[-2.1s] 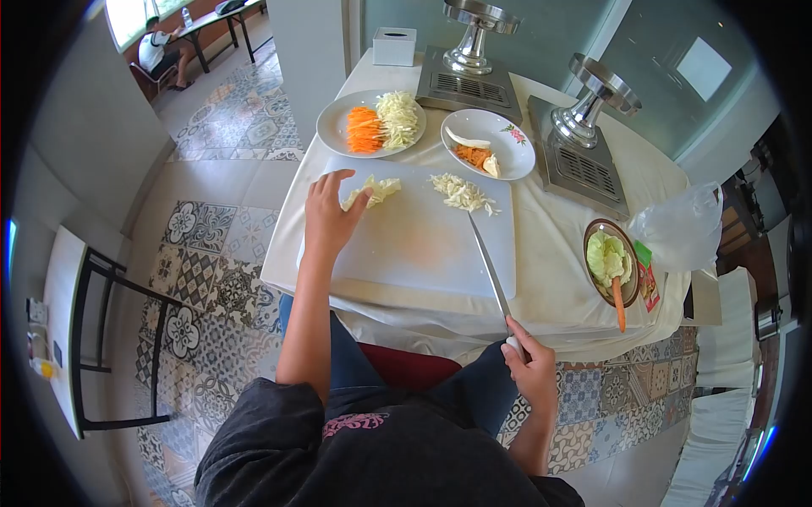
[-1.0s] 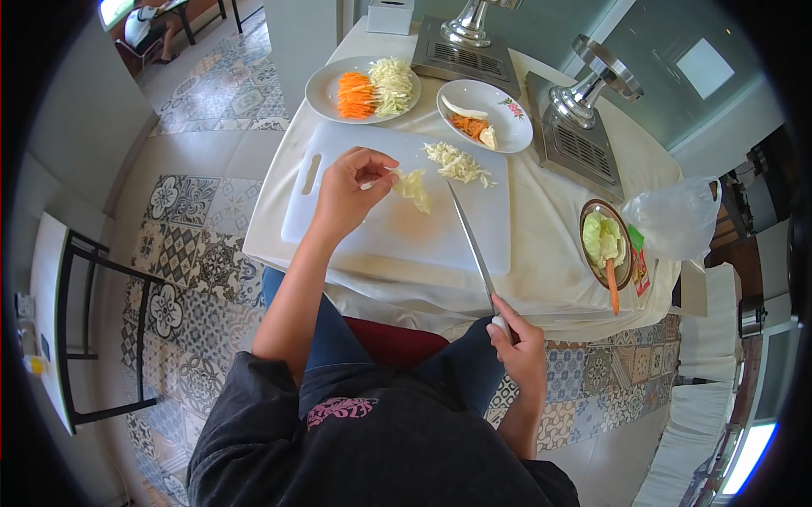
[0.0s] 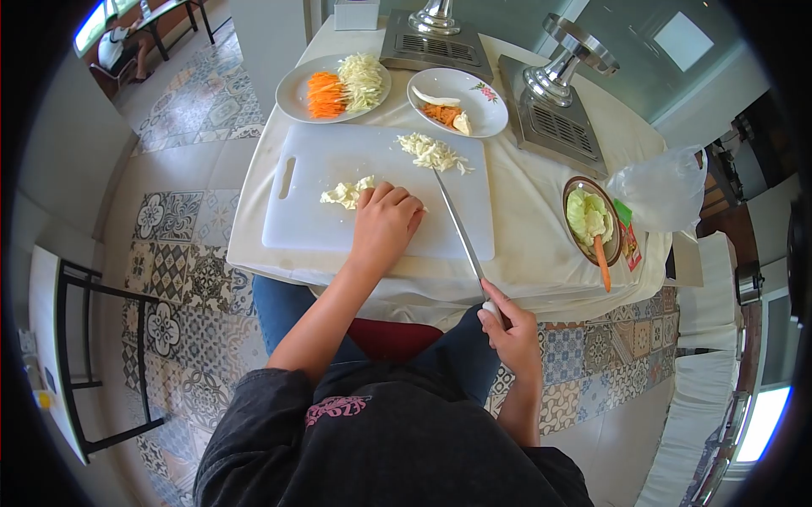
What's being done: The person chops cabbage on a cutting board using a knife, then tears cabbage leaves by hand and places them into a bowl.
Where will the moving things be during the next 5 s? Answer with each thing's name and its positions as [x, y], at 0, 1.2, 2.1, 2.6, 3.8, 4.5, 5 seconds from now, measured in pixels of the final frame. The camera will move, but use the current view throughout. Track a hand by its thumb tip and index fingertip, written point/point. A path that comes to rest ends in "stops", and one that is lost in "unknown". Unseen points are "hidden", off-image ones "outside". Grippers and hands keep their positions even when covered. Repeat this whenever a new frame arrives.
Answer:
long kitchen knife with white handle: [468, 250] [437, 261] [422, 256] [418, 242] [423, 264] [428, 277] [414, 240]
bunch of pale cabbage leaves: [358, 194] [384, 209] [380, 206] stops
left hand: [421, 215]/[418, 210] [387, 225]/[393, 210] [388, 217]/[394, 210] stops
right hand: [479, 317]/[483, 286] [448, 307]/[447, 265] [426, 300]/[427, 259] [423, 283]/[422, 246] [433, 306]/[431, 266] [438, 325]/[438, 284] [420, 283]/[421, 245]

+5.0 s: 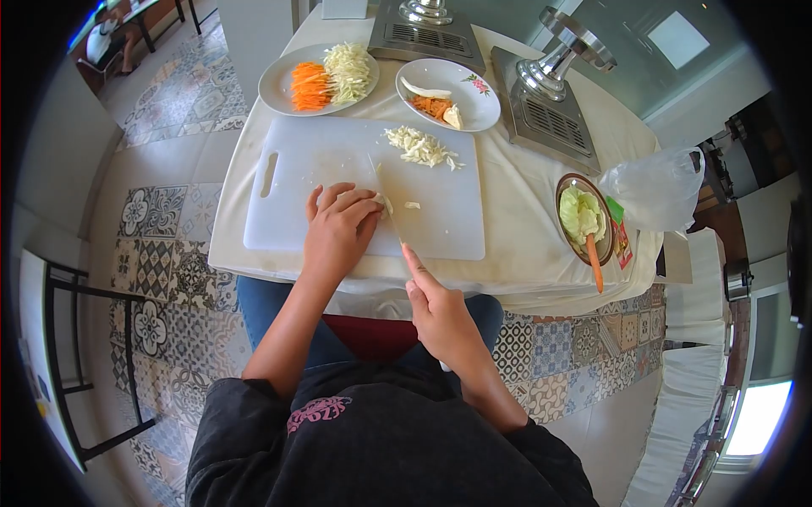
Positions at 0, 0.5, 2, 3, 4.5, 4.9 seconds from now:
long kitchen knife with white handle: [402, 241] [424, 280] [419, 286] [402, 256] [404, 265] [410, 282]
right hand: [408, 286]/[409, 246] [439, 328]/[434, 288] [438, 335]/[432, 296] [417, 299]/[411, 262] [414, 312]/[411, 270] [423, 330]/[420, 288]

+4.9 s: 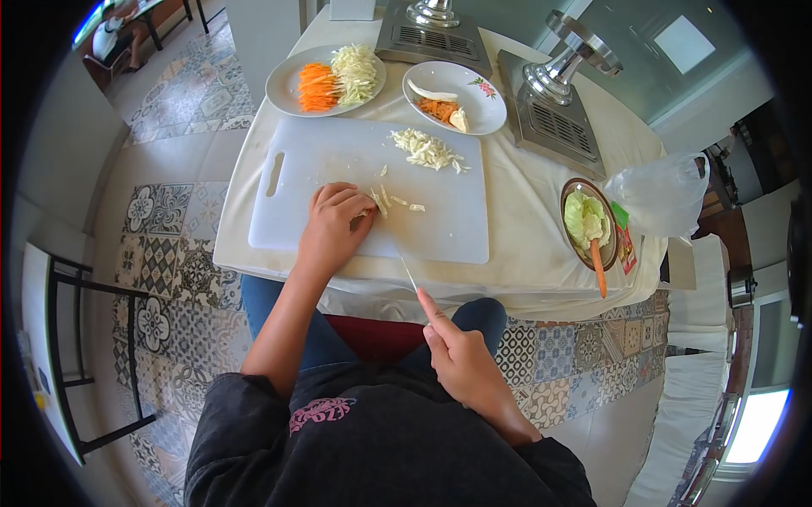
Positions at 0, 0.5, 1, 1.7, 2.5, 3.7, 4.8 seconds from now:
long kitchen knife with white handle: [414, 284] [401, 258] [402, 261] [404, 259] [419, 279] [414, 283] [419, 277]
right hand: [426, 332]/[424, 290] [411, 302]/[409, 261] [413, 304]/[409, 263] [413, 302]/[411, 262] [428, 314]/[424, 273] [425, 332]/[424, 287] [432, 323]/[429, 284]

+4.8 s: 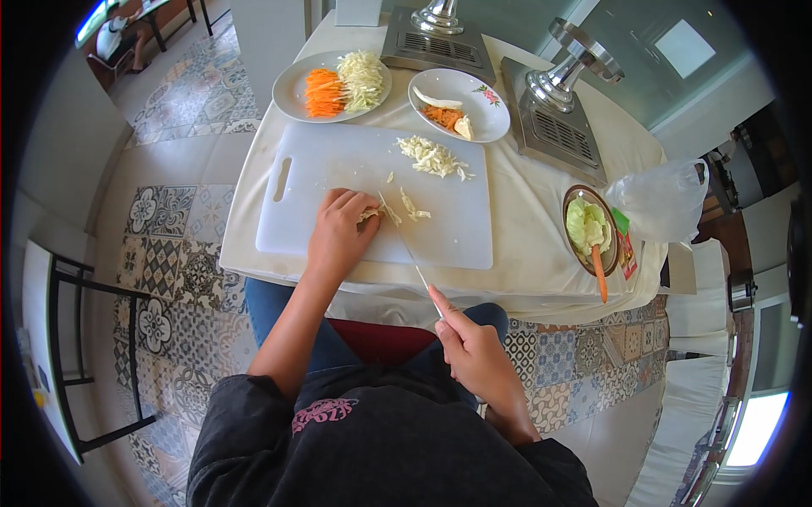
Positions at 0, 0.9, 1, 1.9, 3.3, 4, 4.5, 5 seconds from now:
long kitchen knife with white handle: [425, 283] [413, 283] [415, 285] [402, 243] [421, 293] [414, 265] [420, 265] [425, 270]
left hand: [375, 217]/[373, 207] [376, 219]/[375, 209] [377, 218]/[376, 209] [375, 221]/[374, 209] [373, 222]/[376, 210] [373, 222]/[375, 210] [376, 224]/[395, 217] [370, 221]/[378, 204]
right hand: [438, 327]/[435, 289] [422, 327]/[422, 287] [422, 328]/[423, 288] [410, 282]/[406, 242] [434, 331]/[428, 294] [426, 309]/[420, 272] [430, 311]/[424, 274] [435, 312]/[434, 271]

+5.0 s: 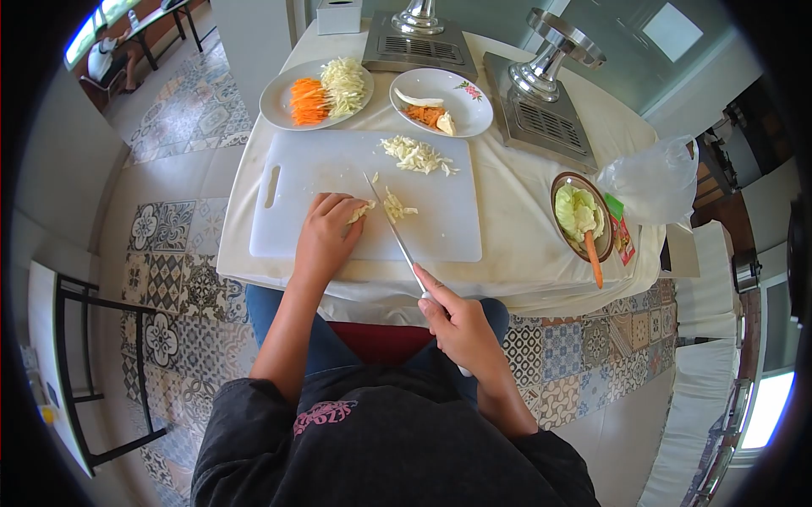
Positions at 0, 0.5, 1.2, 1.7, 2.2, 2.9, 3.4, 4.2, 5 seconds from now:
long kitchen knife with white handle: [411, 264] [404, 271] [397, 264] [400, 266] [406, 276] [413, 283] [428, 305] [411, 286] [418, 296]
left hand: [356, 220]/[363, 204] [370, 229]/[373, 216] [365, 230]/[370, 217] stops
right hand: [423, 305]/[419, 265] [412, 308]/[410, 271] [401, 306]/[403, 264] [409, 307]/[409, 268] [421, 322]/[417, 287] [427, 325]/[422, 287] [446, 348]/[440, 310] [427, 327]/[418, 288] [437, 337]/[428, 303]

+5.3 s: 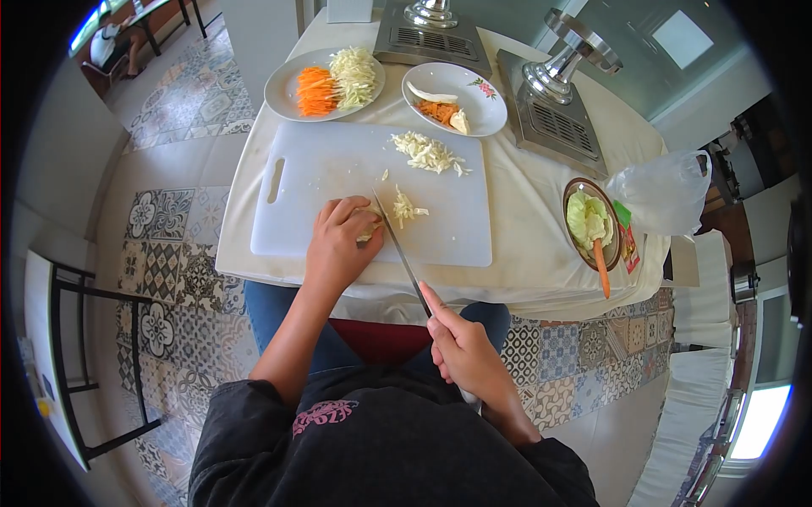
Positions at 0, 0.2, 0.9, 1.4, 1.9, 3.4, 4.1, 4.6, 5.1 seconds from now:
long kitchen knife with white handle: [416, 286] [403, 254] [430, 286] [436, 280] [425, 272] [437, 295] [446, 278] [431, 277] [434, 285]
bunch of pale cabbage leaves: [365, 227] [366, 225] [366, 228] [376, 230] [374, 228] [371, 227] [381, 221] stops
right hand: [430, 324]/[423, 286] [415, 293]/[410, 258] [448, 333]/[438, 295] [449, 329]/[443, 288] [436, 320]/[431, 279] [451, 343]/[446, 301] [455, 325]/[452, 283] [440, 324]/[437, 282] [444, 334]/[443, 288]

